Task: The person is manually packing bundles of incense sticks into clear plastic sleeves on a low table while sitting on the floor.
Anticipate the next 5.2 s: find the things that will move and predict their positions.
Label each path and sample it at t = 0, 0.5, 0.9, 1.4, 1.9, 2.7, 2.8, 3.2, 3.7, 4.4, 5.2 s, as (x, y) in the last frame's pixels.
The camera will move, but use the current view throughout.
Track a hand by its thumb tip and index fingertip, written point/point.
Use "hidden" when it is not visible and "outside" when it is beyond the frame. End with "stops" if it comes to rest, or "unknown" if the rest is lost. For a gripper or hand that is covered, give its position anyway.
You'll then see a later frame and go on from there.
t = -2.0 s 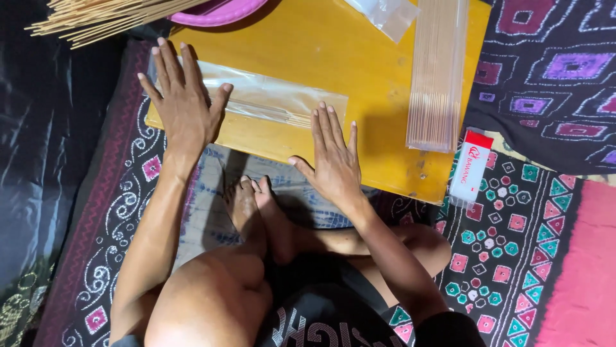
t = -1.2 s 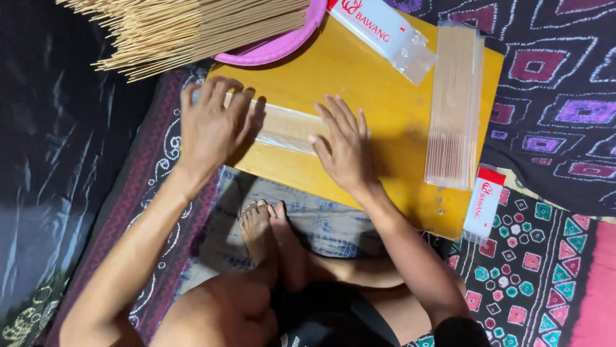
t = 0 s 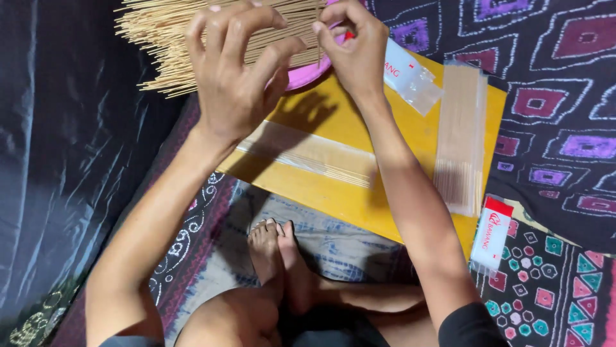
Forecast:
single incense stick: (319, 39) (489, 149) (476, 170) (476, 188) (483, 204) (489, 207) (486, 208) (475, 205) (471, 202) (436, 204) (363, 184)
left hand: (290, 45)/(299, 32) (385, 163)/(389, 156) (394, 163)/(392, 163) (382, 176)/(391, 161) (352, 178)/(359, 169) (382, 183)/(385, 171) (380, 180)/(385, 170) (379, 179)/(389, 168) (379, 180)/(388, 169) (326, 194)/(330, 174) (318, 192)/(326, 172)
right hand: (319, 31)/(322, 25) (443, 153)/(444, 150) (441, 183)/(452, 170) (449, 187)/(446, 181) (451, 205)/(447, 199) (459, 205)/(456, 198) (457, 205)/(453, 199) (450, 203)/(446, 196) (444, 198)/(440, 193) (410, 205)/(409, 194) (399, 199)/(396, 195)

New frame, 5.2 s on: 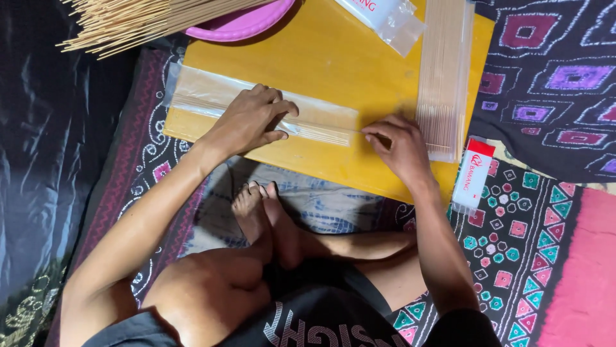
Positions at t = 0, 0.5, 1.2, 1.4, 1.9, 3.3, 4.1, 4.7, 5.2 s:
single incense stick: (332, 126) (327, 127) (324, 123) (308, 122) (299, 122) hidden hidden hidden hidden
left hand: (284, 137)/(290, 116) (288, 135)/(290, 118) (288, 142)/(289, 110) (287, 143)/(289, 108) (287, 144)/(290, 109) (284, 142)/(287, 107) (234, 96)/(196, 60) (233, 98)/(198, 62) (233, 94)/(230, 75)
right hand: (370, 138)/(366, 133) (394, 144)/(391, 139) (397, 142)/(392, 138) (383, 136)/(378, 134) (378, 138)/(373, 134) (347, 135)/(348, 116) (263, 156)/(281, 108) (292, 166)/(320, 122) (316, 144)/(328, 111)

